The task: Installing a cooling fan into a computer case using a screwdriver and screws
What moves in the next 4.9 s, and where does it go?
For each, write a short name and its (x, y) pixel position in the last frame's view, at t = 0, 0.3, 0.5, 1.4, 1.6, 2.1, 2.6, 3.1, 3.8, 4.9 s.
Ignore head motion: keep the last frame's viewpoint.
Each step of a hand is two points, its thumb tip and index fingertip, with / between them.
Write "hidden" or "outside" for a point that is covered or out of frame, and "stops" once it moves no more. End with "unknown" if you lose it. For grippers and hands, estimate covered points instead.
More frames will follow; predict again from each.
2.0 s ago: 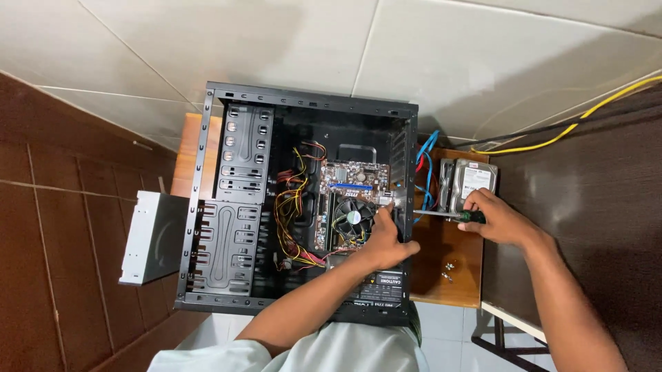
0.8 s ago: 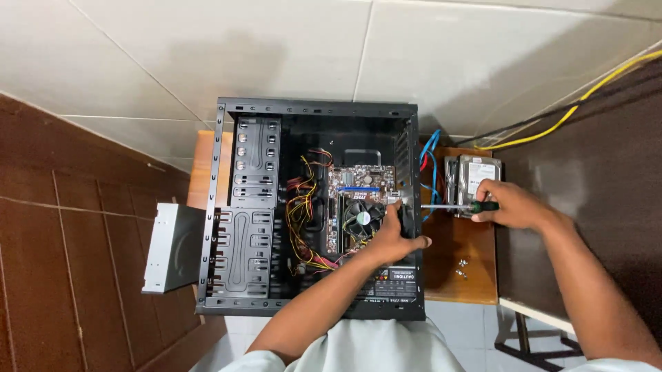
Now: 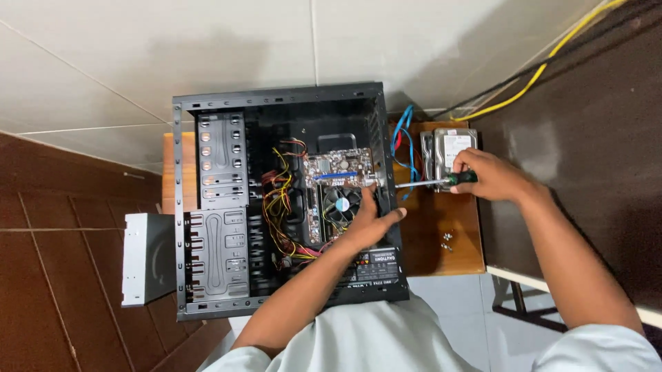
green-handled screwdriver: (439, 182) (435, 186) (434, 186) (436, 187) (438, 186) (439, 182) (438, 187) (440, 187) (477, 204) (418, 228)
left hand: (404, 208)/(377, 186) (403, 212)/(377, 185) (404, 213)/(379, 189) (402, 216)/(381, 196) (402, 216)/(379, 195) (403, 222)/(380, 197) (403, 222)/(380, 198) (404, 223)/(378, 195) (395, 213)/(356, 176) (231, 214)/(179, 196)
right hand: (455, 191)/(460, 173) (450, 189)/(448, 184) (452, 190)/(444, 179) (453, 193)/(449, 180) (452, 197)/(449, 180) (455, 194)/(456, 176) (454, 205)/(453, 183) (454, 196)/(453, 186) (460, 216)/(470, 210) (436, 259)/(430, 249)

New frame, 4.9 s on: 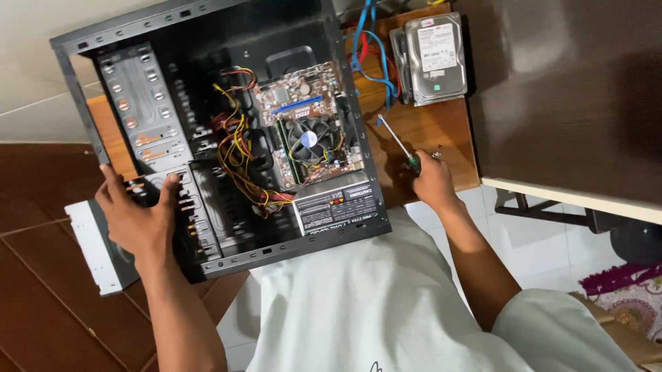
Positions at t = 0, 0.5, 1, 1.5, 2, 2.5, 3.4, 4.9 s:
green-handled screwdriver: (402, 147) (427, 141) (391, 173) (367, 217) (372, 222) (386, 227) (404, 208) (458, 124)
small silver screw: hidden hidden (346, 215) (293, 198) (299, 203) (310, 215) (395, 162) hidden
left hand: (172, 176)/(103, 167) (164, 193)/(130, 187) (344, 229)/(345, 223) (284, 203)/(286, 194) (293, 207)/(299, 196) (303, 220)/(309, 211) (327, 176)/(328, 155) (338, 144)/(333, 104)
right hand: (425, 176)/(417, 167) (412, 167)/(414, 159) (354, 216)/(374, 210) (390, 236)/(386, 209) (392, 241)/(393, 217) (404, 246)/(402, 220) (414, 227)/(395, 210) (451, 150)/(446, 134)

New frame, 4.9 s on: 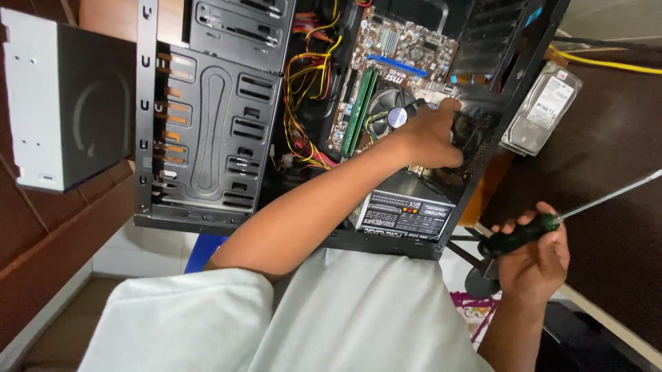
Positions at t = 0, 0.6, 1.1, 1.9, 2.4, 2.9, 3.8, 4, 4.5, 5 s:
green-handled screwdriver: (569, 214) (567, 210) (543, 204) (510, 203) (511, 195) (517, 198) (510, 194) (522, 194) (518, 197) (525, 197)
black case cooling fan: (468, 134) (470, 134) (453, 141) (450, 141) (454, 139) stops
small silver screw: hidden hidden (577, 154) (478, 182) (485, 176) (487, 175) hidden hidden hidden hidden
left hand: (454, 163)/(457, 109) (452, 169)/(456, 112) (457, 172)/(436, 106) (439, 166)/(433, 123) (438, 165)/(432, 122) (442, 167)/(436, 122) (444, 169)/(446, 128) (458, 169)/(450, 129) (459, 175)/(448, 124) (461, 173)/(451, 118)
right hand: (552, 234)/(539, 208) (555, 226)/(543, 201) (542, 220)/(539, 204) (530, 211)/(519, 199) (529, 203)/(517, 192) (535, 207)/(528, 194) (527, 207)/(535, 193) (535, 207)/(535, 193) (521, 210)/(521, 191) (537, 200)/(524, 194)

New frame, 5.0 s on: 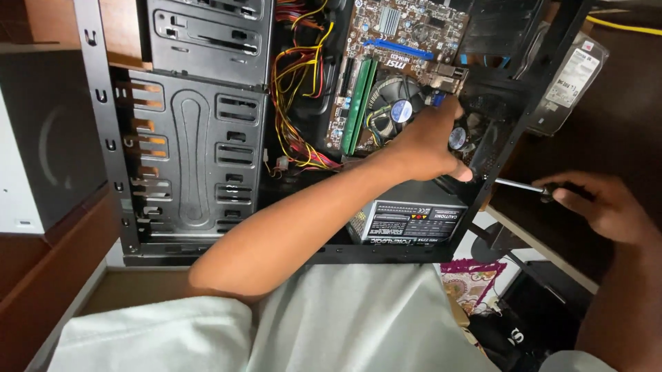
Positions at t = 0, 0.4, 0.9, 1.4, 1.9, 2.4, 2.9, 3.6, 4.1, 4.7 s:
green-handled screwdriver: (540, 190) (539, 185) (528, 176) (527, 177) (531, 179) (528, 174) (532, 178) (526, 176) (530, 178) (536, 183)
black case cooling fan: (465, 138) (466, 136) (474, 141) (472, 141) (482, 145) stops
left hand: (471, 179)/(459, 113) (468, 178)/(464, 100) (478, 179)/(472, 112) (475, 180)/(473, 110) (484, 188)/(486, 110) (483, 190)/(489, 107) (477, 187)/(487, 102) (479, 189)/(492, 106) stops
right hand: (554, 195)/(538, 186) (540, 205)/(560, 182) (540, 196)/(542, 176) (533, 205)/(544, 177) (538, 199)/(551, 185) (548, 191)/(539, 167) (540, 201)/(555, 183) (550, 193)/(536, 170) (537, 206)/(558, 186) (563, 197)/(550, 186)

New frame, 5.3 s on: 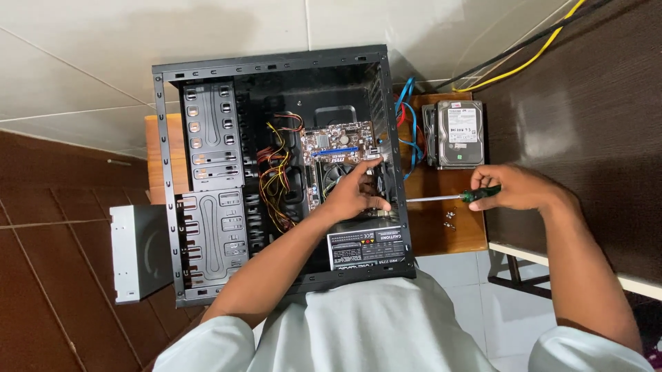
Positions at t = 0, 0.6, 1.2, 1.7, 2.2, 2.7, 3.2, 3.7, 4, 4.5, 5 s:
right hand: (471, 208)/(475, 196) (471, 198)/(469, 197) (467, 209)/(474, 196) (467, 201)/(467, 197) (469, 213)/(471, 196) (464, 192)/(474, 200) (466, 209)/(472, 191) (465, 201)/(464, 196) (468, 212)/(473, 193) (469, 206)/(468, 198) (480, 215)/(485, 194)

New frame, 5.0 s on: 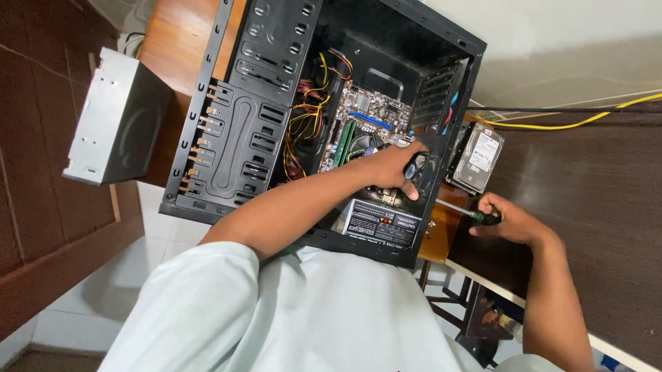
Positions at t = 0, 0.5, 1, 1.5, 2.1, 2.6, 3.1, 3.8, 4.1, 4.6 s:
left hand: (414, 201)/(425, 151) (413, 201)/(424, 150) (412, 200)/(424, 149) (411, 200)/(423, 151) (423, 199)/(426, 149) (423, 198)/(420, 155) (423, 197)/(422, 154) (428, 197)/(423, 151) (424, 195)/(421, 150) (422, 195)/(421, 148)
right hand: (473, 233)/(487, 217) (475, 226)/(467, 220) (473, 227)/(482, 211) (477, 226)/(469, 220) (469, 227)/(477, 219) (472, 224)/(464, 211) (471, 219)/(465, 213) (477, 218)/(468, 216) (466, 232)/(469, 217) (474, 215)/(465, 213)

